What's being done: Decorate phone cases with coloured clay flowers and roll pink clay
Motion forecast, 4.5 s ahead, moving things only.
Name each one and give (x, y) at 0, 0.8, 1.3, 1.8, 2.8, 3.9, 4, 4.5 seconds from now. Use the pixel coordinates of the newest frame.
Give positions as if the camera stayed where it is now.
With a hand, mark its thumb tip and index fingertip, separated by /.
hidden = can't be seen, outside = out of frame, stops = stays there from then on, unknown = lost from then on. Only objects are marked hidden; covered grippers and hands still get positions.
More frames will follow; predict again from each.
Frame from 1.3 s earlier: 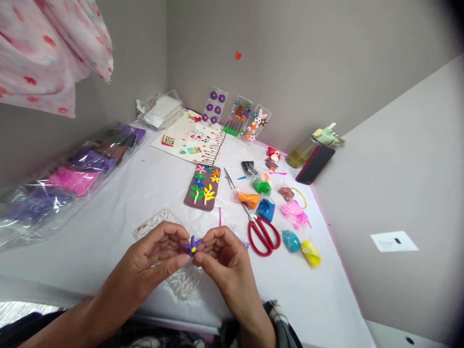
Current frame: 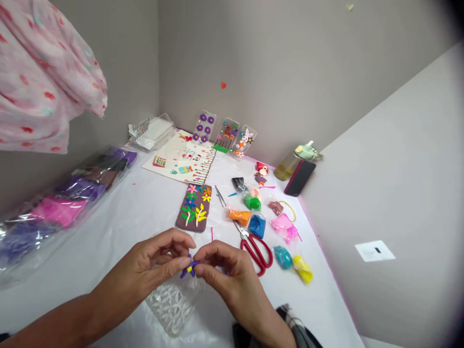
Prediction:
purple clay flower with yellow centre: (190, 268) (209, 196) (205, 197) stops
left hand: (191, 255)/(192, 253) (204, 196)/(202, 194) (198, 195)/(202, 198) stops
right hand: (189, 266)/(190, 265) (212, 195)/(210, 193) (217, 200)/(212, 202) (217, 201)/(211, 203) (209, 207)/(210, 208) (209, 202)/(206, 204) stops

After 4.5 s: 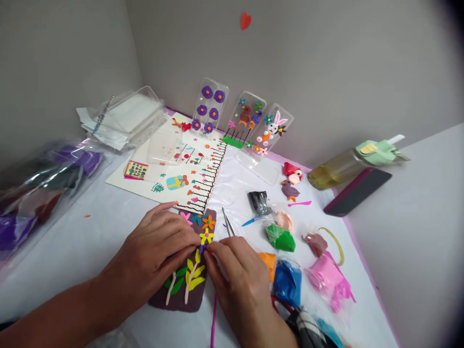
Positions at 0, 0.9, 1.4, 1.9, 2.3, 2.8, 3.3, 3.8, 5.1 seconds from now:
purple clay flower with yellow centre: (202, 248) (202, 249) (200, 251) (199, 252) (198, 252) (195, 252) (196, 254) (198, 251) (195, 256)
left hand: (190, 244)/(199, 249) (193, 244)/(201, 247) (190, 244)/(198, 251) (188, 246)/(196, 256) (187, 246)/(193, 256) (181, 244)/(197, 245) (184, 248)/(195, 254) (181, 247)/(194, 250) (166, 234)/(133, 250)
right hand: (210, 250)/(205, 257) (206, 253)/(206, 257) (204, 259)/(204, 263) (203, 259)/(202, 265) (202, 259)/(201, 264) (206, 256)/(202, 259) (203, 259)/(203, 266) (207, 259)/(202, 263) outside/(216, 347)

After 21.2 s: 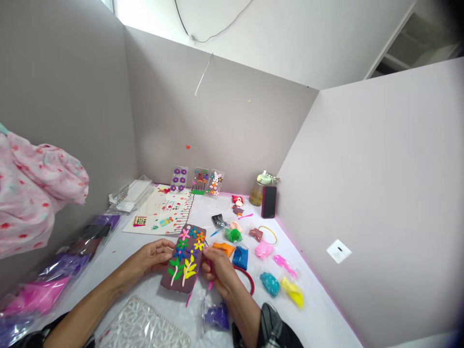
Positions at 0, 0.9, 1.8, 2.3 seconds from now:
purple clay flower with yellow centre: (191, 252) (195, 243) hidden hidden
brown phone case with clay flowers: (184, 258) (189, 244) (236, 189) (235, 183)
left hand: (174, 252)/(175, 249) (175, 245)/(181, 239) (168, 236)/(169, 232) (164, 238)/(164, 235)
right hand: (199, 245)/(204, 256) (201, 252)/(201, 255) (242, 188)/(240, 190) (239, 181)/(239, 181)

